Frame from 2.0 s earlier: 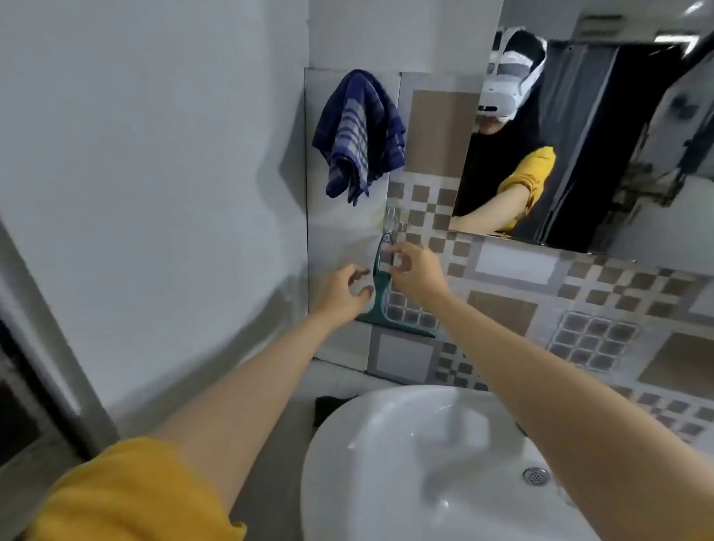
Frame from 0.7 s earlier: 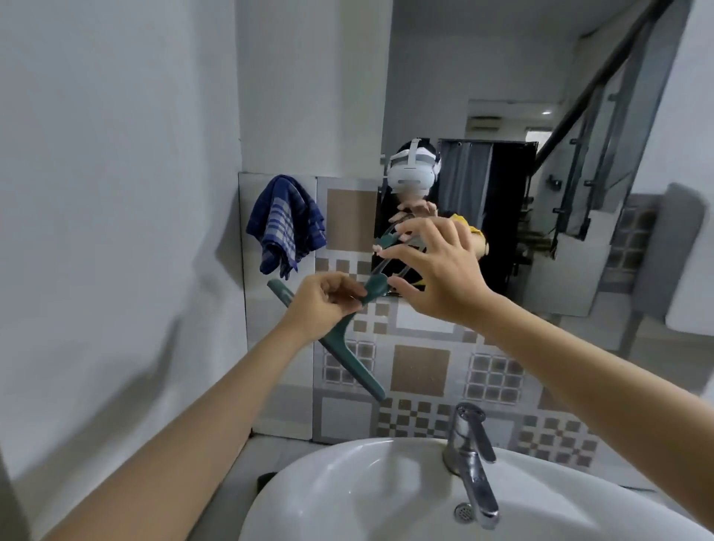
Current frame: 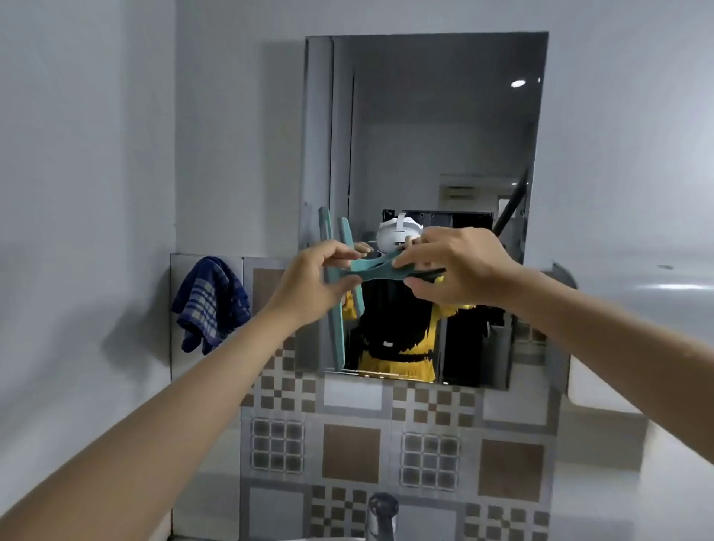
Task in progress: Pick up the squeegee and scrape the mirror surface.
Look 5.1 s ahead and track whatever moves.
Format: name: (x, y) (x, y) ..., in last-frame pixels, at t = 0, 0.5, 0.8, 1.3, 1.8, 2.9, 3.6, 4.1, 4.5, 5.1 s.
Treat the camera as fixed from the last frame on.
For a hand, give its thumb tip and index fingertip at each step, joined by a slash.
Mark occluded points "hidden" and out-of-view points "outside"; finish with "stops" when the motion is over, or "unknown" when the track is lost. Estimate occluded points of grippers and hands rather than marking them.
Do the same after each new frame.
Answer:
teal squeegee: (357, 269) (328, 104) (313, 97) (339, 95) (408, 94) (513, 133) (404, 165) (304, 179) (339, 189) (406, 196)
left hand: (361, 281)/(359, 258) (307, 254)/(292, 198) (306, 257)/(299, 201) (306, 259)/(301, 205) (308, 257)/(299, 205) (307, 267)/(297, 207) (305, 279)/(297, 230) (301, 292)/(292, 244) (303, 306)/(295, 253) (303, 311)/(298, 256)
right hand: (403, 279)/(393, 263) (366, 107)/(361, 93) (349, 92)/(342, 82) (376, 89)/(371, 77) (452, 93)/(444, 79) (529, 165)/(538, 160) (396, 175)/(405, 182) (304, 196)/(313, 199) (359, 222)/(370, 208) (442, 225)/(443, 206)

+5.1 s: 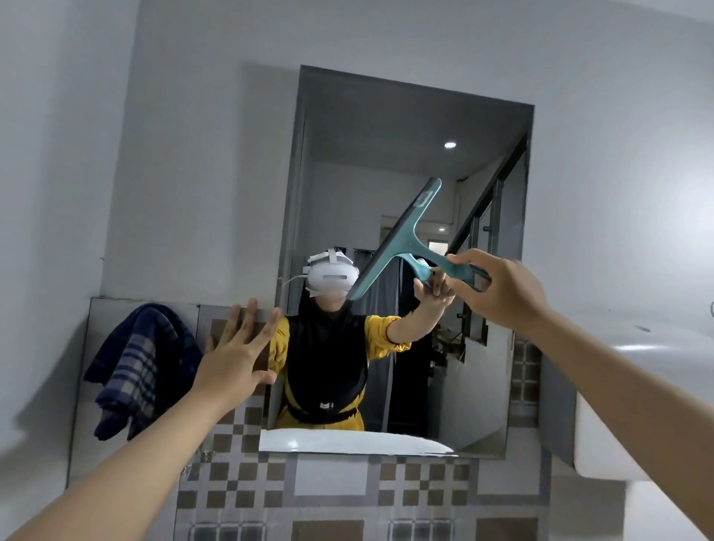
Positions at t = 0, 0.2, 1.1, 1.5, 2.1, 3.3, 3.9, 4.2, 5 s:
teal squeegee: (414, 247) (458, 251) (478, 280) (424, 289) (316, 288) (420, 306) (464, 337) (458, 345) (361, 367)
left hand: (274, 375)/(274, 307) (273, 372)/(270, 305) (277, 370)/(269, 303) (280, 372)/(274, 303) (275, 383)/(265, 328) (270, 425)/(271, 354) (269, 426)/(270, 356) (269, 426)/(270, 356) (256, 436)/(258, 371)
right hand: (450, 280)/(449, 259) (496, 287)/(494, 266) (474, 305)/(484, 307) (403, 298)/(412, 306) (291, 305)/(301, 313) (454, 349)/(454, 324) (478, 391)/(486, 372) (465, 389)/(474, 383) (335, 382)/(349, 389)

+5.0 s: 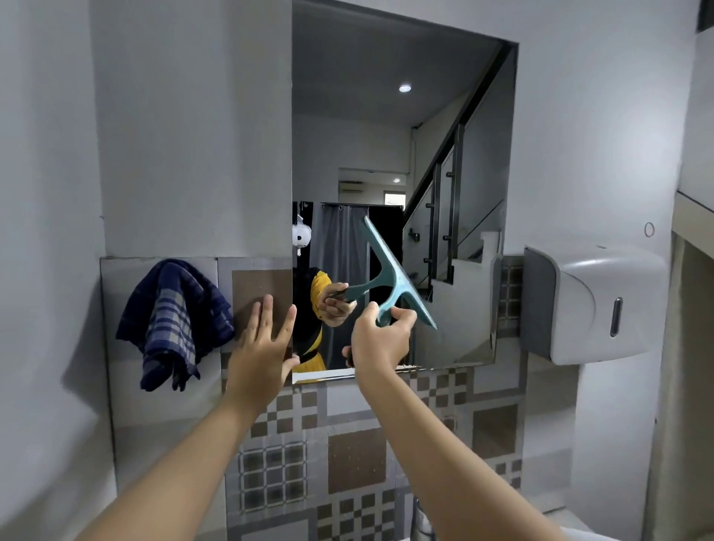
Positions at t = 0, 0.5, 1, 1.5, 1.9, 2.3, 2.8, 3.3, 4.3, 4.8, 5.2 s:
teal squeegee: (398, 290) (361, 286) (374, 284) (401, 287) (466, 306) (481, 321) (475, 337) (462, 355) (381, 376) (354, 385) (357, 392)
left hand: (299, 363)/(293, 306) (303, 380)/(300, 315) (302, 377)/(301, 321) (303, 372)/(300, 320) (299, 373)/(298, 321) (300, 373)/(298, 322) (299, 371)/(297, 322) (299, 372)/(297, 321) (299, 375)/(297, 322) (273, 395)/(280, 333) (271, 394)/(279, 333)
right hand: (377, 305)/(388, 310) (337, 318)/(349, 316) (374, 334)/(386, 316) (423, 338)/(429, 312) (495, 353)/(498, 330) (498, 366)/(504, 349) (478, 378)/(487, 374) (456, 383)/(462, 384) (366, 394)/(374, 401) (335, 415)/(341, 418) (343, 437)/(351, 435)

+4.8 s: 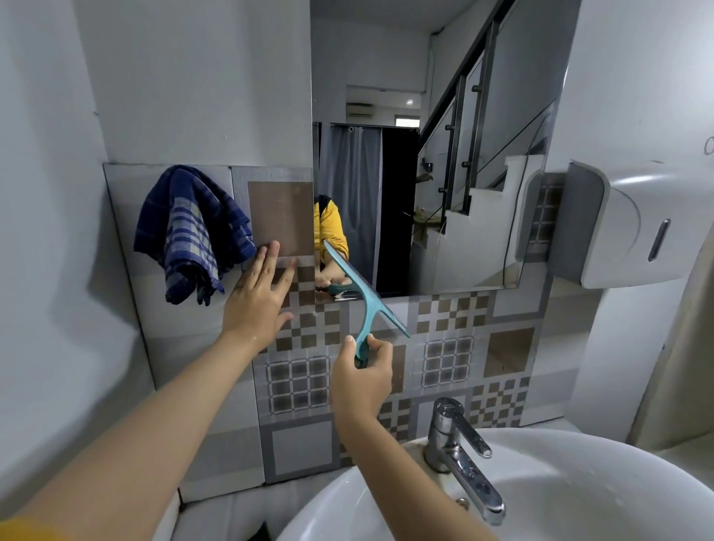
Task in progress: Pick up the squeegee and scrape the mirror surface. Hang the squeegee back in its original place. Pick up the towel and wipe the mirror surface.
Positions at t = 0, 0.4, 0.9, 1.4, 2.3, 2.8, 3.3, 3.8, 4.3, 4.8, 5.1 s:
teal squeegee: (371, 309) (374, 316) (377, 320) (355, 343) (289, 367) (253, 393) (259, 404) (263, 383) stops
blue plaid towel: (192, 231) (192, 231) (192, 231) (192, 231) (192, 231) (192, 231) (192, 231) (192, 231) (195, 235) (193, 230) (183, 202)
left hand: (287, 322)/(291, 262) (285, 321)/(289, 261) (283, 314)/(290, 255) (348, 319)/(348, 305) (295, 357)/(304, 338) (254, 390)/(249, 364) (261, 401)/(256, 382) (233, 332)/(231, 318) (159, 198)/(161, 184) (156, 160)/(174, 155) (128, 116)/(155, 116)
right hand: (352, 337)/(357, 340) (359, 357)/(367, 356) (373, 360)/(382, 351) (381, 381)/(380, 355) (323, 322)/(329, 261) (256, 350)/(259, 294) (263, 367)/(262, 315) (260, 298)/(254, 276) (207, 200)/(204, 178) (190, 175)/(179, 148) (186, 136)/(166, 105)

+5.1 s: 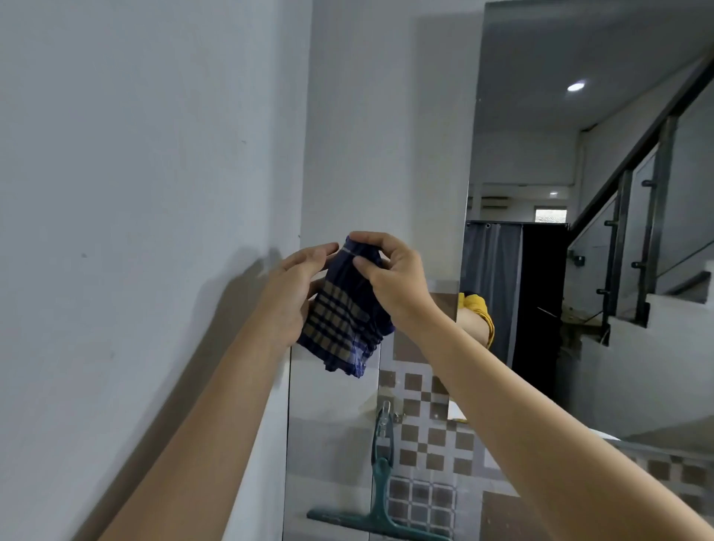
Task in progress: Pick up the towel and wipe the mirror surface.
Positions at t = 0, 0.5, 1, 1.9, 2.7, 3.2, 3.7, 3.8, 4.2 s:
blue plaid towel: (346, 309) (425, 380) (517, 393) outside outside (599, 27) (512, 60) (519, 77) outside
left hand: (324, 248)/(341, 246) (415, 304)/(425, 278) (541, 293)/(578, 272) (695, 249)/(685, 235) (502, 245)/(479, 202) (498, 248)/(475, 208) stops
right hand: (359, 260)/(350, 238) (430, 303)/(428, 274) (603, 375)/(623, 318) outside outside (550, 40)/outside (480, 92)/(472, 50) (498, 111)/(483, 72) (687, 90)/(696, 40)

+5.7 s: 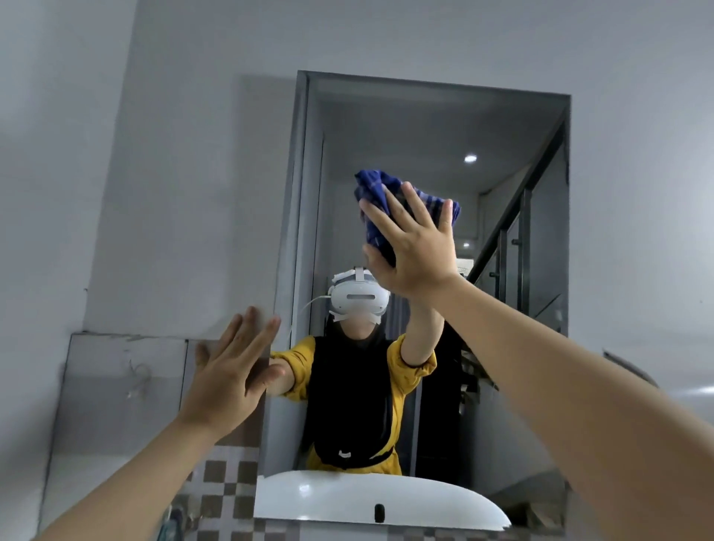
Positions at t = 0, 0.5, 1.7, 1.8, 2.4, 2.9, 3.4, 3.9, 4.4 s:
blue plaid towel: (402, 215) (545, 226) (307, 282) (318, 297) (514, 312) (460, 342) (310, 323) (484, 343) (480, 402)
left hand: (282, 366)/(276, 315) (286, 362)/(273, 312) (274, 430)/(267, 369) (275, 431)/(269, 370) (278, 427)/(270, 370) (272, 472)/(262, 402) (274, 476)/(261, 406) (267, 479)/(263, 405) (279, 470)/(263, 404)
right hand: (369, 246)/(367, 206) (505, 236)/(524, 203) (275, 321)/(268, 278) (297, 340)/(282, 298) (474, 335)/(487, 296) (410, 342)/(440, 315) (269, 357)/(270, 315) (448, 374)/(450, 332) (430, 411)/(454, 380)

